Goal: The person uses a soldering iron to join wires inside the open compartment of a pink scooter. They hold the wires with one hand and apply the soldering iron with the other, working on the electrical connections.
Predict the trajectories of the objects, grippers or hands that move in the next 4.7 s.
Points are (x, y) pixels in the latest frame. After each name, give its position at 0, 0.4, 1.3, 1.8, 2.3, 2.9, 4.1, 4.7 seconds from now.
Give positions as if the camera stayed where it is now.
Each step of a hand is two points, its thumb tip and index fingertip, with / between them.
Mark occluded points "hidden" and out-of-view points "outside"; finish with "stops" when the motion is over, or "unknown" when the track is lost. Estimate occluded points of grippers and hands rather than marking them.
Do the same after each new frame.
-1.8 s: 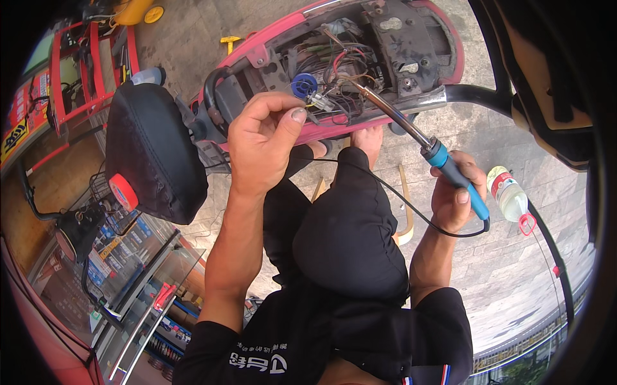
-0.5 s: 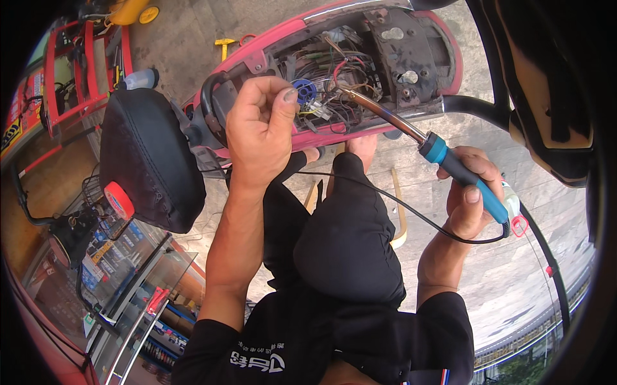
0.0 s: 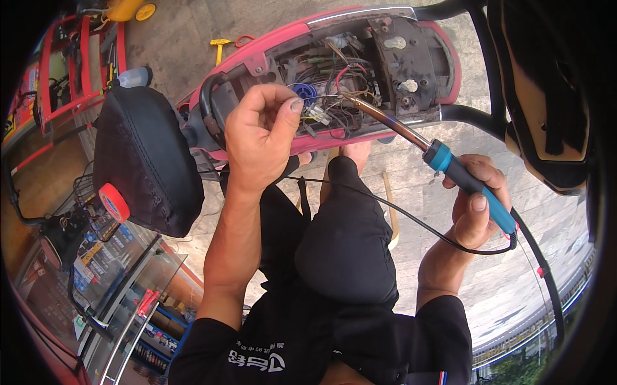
thin silver solder wire: (308, 98) (314, 102) (317, 103) (319, 103) (322, 102) (321, 102) (329, 104) (332, 104)
left hand: (298, 101)/(293, 97) (304, 106)/(300, 102) (305, 108)/(301, 102) (306, 104)/(303, 100) (310, 107)/(307, 103) (309, 107)/(306, 103) (318, 105)/(314, 103) (320, 107)/(316, 105)

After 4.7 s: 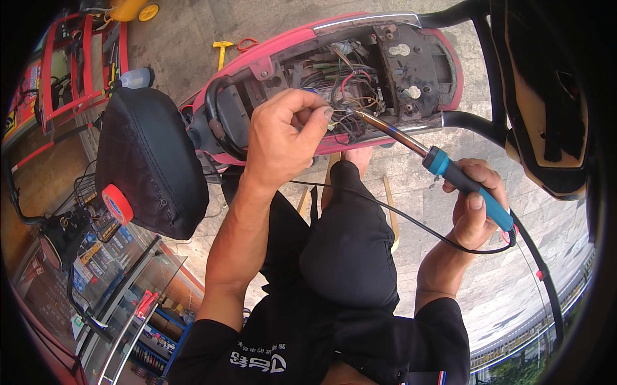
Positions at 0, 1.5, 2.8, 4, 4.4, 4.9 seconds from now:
soldering iron with blue handle: (436, 161) (461, 185) (500, 165) (440, 174) (441, 173) (443, 178)
thin silver solder wire: (336, 110) (296, 94) hidden hidden hidden hidden
brown wires with small connector: (362, 101) (362, 101) (362, 101) (334, 126) (336, 130) (335, 131)
left hand: (325, 112)/(321, 110) (286, 116)/(283, 98) (311, 103)/(315, 99) (326, 134)/(325, 129) (330, 143)/(327, 139) (333, 145)/(329, 141)
right hand: (477, 199)/(464, 171) (491, 234)/(486, 197) (512, 253)/(524, 190) (477, 213)/(467, 183) stops

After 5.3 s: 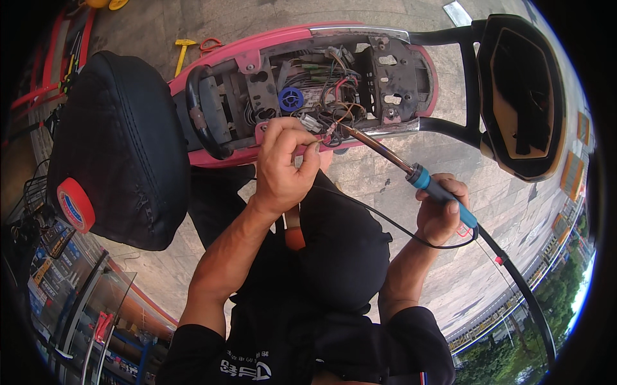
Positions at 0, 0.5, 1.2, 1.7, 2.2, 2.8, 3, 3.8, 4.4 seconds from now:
soldering iron with blue handle: (418, 176) (428, 178) (432, 175) (440, 177) (441, 169) (438, 169) stops
brown wires with small connector: (332, 128) (331, 124) (334, 126) (351, 130) (366, 132) (362, 133) (362, 133) (357, 136) (356, 134)
left hand: (313, 146)/(311, 141) (318, 141)/(314, 135) (314, 141)/(314, 135) (332, 142)/(333, 133) (342, 148)/(346, 141) (338, 147)/(340, 142) stops
right hand: (455, 207)/(441, 181) (464, 213)/(451, 183) (468, 210)/(456, 181) (472, 215)/(463, 184) (470, 208)/(463, 178) (469, 208)/(460, 179) (469, 209)/(459, 180) (465, 205)/(454, 178) (465, 205)/(455, 178)

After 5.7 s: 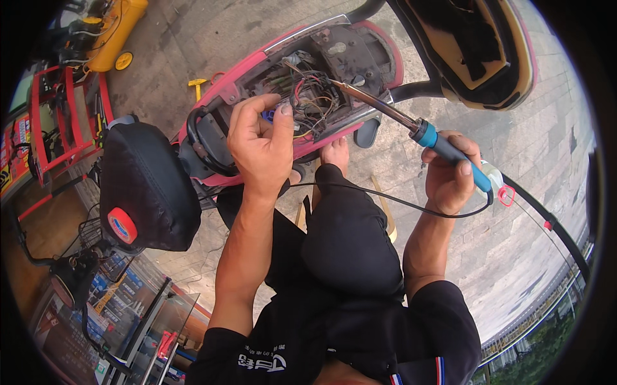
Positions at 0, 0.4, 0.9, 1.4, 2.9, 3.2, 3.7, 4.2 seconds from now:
soldering iron with blue handle: (423, 133) (422, 129) (405, 133) (406, 130) (387, 124) stops
thin silver solder wire: (286, 98) (299, 92) (299, 95) (306, 96) (288, 89) (291, 91) (294, 90) (298, 85)
left hand: (289, 112)/(276, 104) (299, 99)/(290, 87) (293, 102)/(294, 91) (298, 100)/(294, 94) (275, 95)/(273, 88) (278, 99)/(277, 94) (279, 97)/(278, 92) (284, 92)/(283, 87)
right hand: (466, 167)/(452, 138) (464, 171)/(452, 136) (443, 166)/(432, 139) (445, 163)/(431, 137) (425, 148)/(412, 131) stops

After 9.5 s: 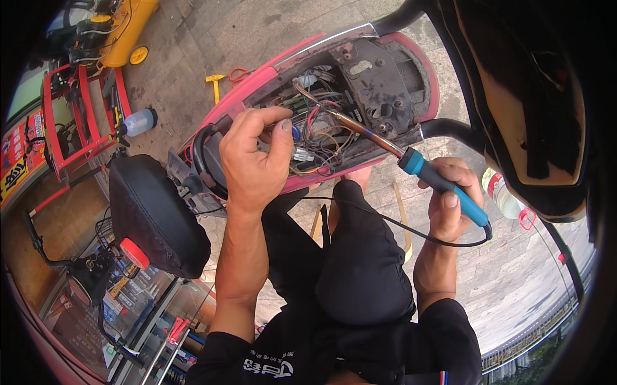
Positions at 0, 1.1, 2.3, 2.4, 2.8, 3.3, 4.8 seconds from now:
thin silver solder wire: (299, 116) (296, 121) (306, 112) (306, 112) (307, 111) (309, 110) (312, 114)
left hand: (286, 125)/(284, 116) (267, 123)/(280, 116) (292, 117)/(291, 110) (293, 117)/(291, 110) (293, 117)/(292, 109) (294, 116)/(293, 108) (298, 120)/(297, 114)

